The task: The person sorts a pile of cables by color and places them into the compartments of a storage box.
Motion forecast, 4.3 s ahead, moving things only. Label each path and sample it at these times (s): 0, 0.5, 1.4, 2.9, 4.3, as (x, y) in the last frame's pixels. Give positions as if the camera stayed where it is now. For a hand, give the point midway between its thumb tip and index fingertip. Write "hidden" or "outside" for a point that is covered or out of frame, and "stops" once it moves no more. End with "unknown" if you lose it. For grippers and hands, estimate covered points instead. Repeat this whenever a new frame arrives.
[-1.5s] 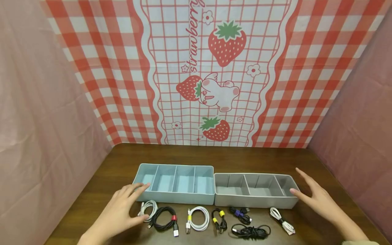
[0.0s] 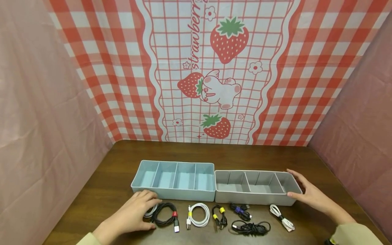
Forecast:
black coiled cable with red tie: (165, 215) (166, 214) (170, 214) (174, 208) (159, 182)
left hand: (164, 212) (170, 214) (168, 218) (176, 200) (163, 176)

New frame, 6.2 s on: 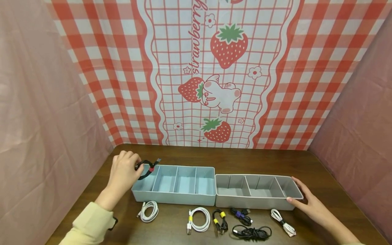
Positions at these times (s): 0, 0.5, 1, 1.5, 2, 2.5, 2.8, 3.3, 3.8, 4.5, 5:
black coiled cable with red tie: (145, 169) (145, 173) (145, 178) stops
left hand: (146, 163) (147, 168) (146, 173) (147, 174) (147, 174) (147, 175) (149, 174) (154, 175) (165, 179) (183, 194) (196, 203)

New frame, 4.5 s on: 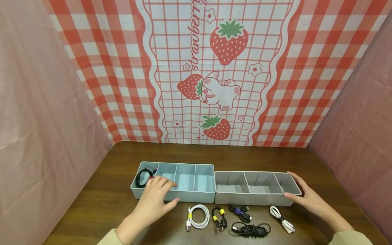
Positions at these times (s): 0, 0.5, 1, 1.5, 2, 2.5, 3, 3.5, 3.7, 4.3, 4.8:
black cable with yellow ties: (219, 218) (219, 218) (219, 218) (219, 218) (219, 218) (220, 220) (220, 221) (219, 222) (218, 220) (218, 217) (214, 209)
left hand: (183, 192) (195, 201) (208, 209) (216, 215) (222, 219) (223, 224) (222, 226) (219, 219) (220, 216) (220, 211) (216, 206)

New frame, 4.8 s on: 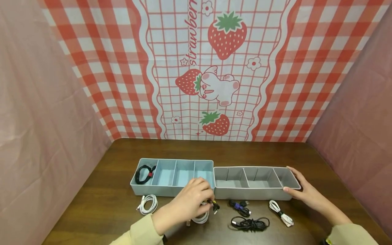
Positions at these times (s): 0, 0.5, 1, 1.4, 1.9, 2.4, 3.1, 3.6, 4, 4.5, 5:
black cable with yellow ties: (213, 205) (206, 198) (199, 189) (193, 183) (183, 174) (176, 170) (166, 168) (164, 169) (163, 171) stops
left hand: (215, 202) (208, 195) (201, 188) (195, 181) (187, 173) (180, 168) (171, 166) (169, 167) stops

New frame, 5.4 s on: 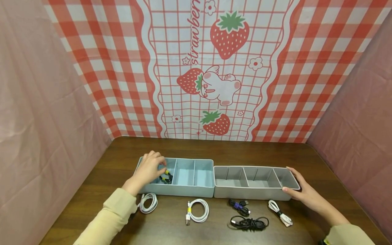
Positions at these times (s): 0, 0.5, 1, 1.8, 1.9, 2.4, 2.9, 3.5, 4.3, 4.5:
left hand: (170, 168) (172, 166) (172, 165) (177, 163) (177, 164) (181, 164) (188, 165) (197, 167) (212, 179) (216, 182)

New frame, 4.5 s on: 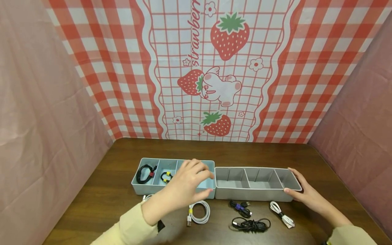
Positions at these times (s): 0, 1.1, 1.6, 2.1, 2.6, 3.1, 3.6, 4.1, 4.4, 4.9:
long thin black bundled cable: (251, 225) (251, 225) (251, 225) (251, 225) (251, 225) (251, 225) (252, 229) (249, 228) (247, 228) (241, 226)
left hand: (217, 183) (232, 202) (236, 211) (237, 218) (239, 220) (238, 220) (235, 219) (234, 215) (234, 213) (234, 211)

